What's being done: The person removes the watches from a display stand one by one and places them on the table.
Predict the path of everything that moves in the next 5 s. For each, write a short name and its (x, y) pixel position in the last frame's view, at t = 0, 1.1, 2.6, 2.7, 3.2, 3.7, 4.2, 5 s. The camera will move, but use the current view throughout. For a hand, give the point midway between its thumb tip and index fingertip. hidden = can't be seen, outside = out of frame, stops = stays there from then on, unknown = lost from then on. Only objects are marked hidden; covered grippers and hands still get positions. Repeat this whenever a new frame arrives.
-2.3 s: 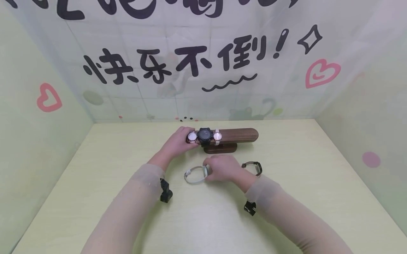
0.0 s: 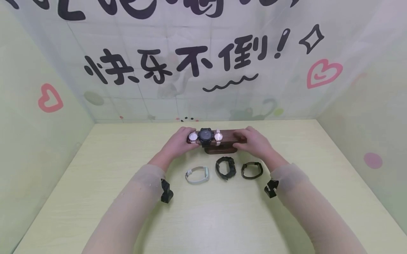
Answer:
white-faced watch with pale gray strap: (193, 138) (193, 138) (193, 136) (192, 136) (186, 137) (183, 145) (184, 155) (188, 175)
left hand: (189, 137) (189, 137) (188, 136) (187, 135) (181, 137) (178, 145) (180, 155) (184, 175)

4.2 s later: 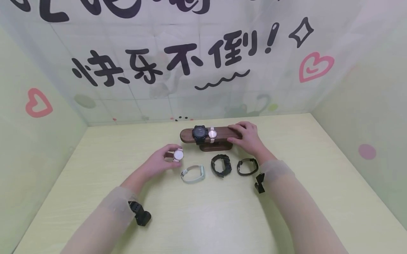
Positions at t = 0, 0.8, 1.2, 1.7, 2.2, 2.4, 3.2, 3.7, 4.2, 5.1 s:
white-faced watch with pale gray strap: (178, 155) (182, 175) (185, 180) (187, 185) (188, 189) (189, 191) stops
left hand: (173, 155) (178, 175) (180, 180) (183, 184) (185, 190) (187, 192) (189, 193) (188, 187) (186, 180) (179, 161)

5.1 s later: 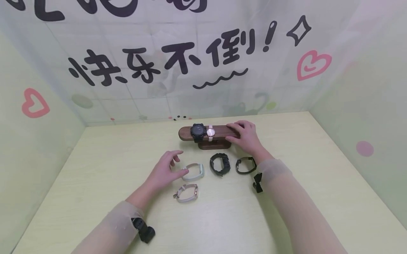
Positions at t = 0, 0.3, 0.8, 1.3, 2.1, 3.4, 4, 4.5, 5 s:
chunky black round-faced watch: (198, 131) (198, 131) (198, 131) (198, 131) (198, 132) (190, 132) (186, 133) (185, 133) (181, 133)
left hand: (177, 160) (176, 155) (179, 144) (180, 136) (188, 132) (183, 133) (178, 133) (179, 133) (175, 133)

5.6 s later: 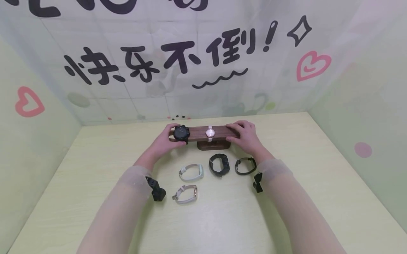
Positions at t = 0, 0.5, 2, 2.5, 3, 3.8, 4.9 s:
chunky black round-faced watch: (181, 133) (180, 133) (181, 149) (192, 154) (198, 158) (209, 171) (217, 188)
left hand: (175, 134) (173, 134) (174, 149) (185, 153) (191, 158) (202, 170) (212, 186)

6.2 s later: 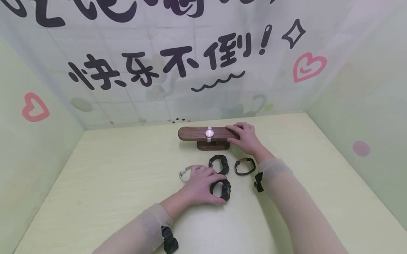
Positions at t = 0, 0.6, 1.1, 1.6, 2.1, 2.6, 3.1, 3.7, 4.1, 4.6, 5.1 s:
left hand: (217, 188) (217, 189) (216, 182) (211, 169) (203, 155) (199, 146) (198, 137) (199, 134) stops

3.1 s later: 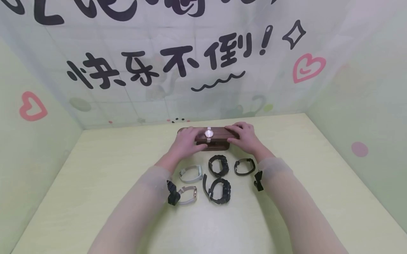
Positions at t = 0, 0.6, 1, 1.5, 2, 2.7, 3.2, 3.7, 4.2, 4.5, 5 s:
rose-gold watch with pale pink strap: (209, 133) (209, 133) (209, 134) (209, 133) (207, 133) (202, 133) (193, 133) (184, 133) stops
left hand: (198, 137) (199, 134) (200, 135) (202, 134) (200, 134) (196, 133) (186, 133) (178, 133) stops

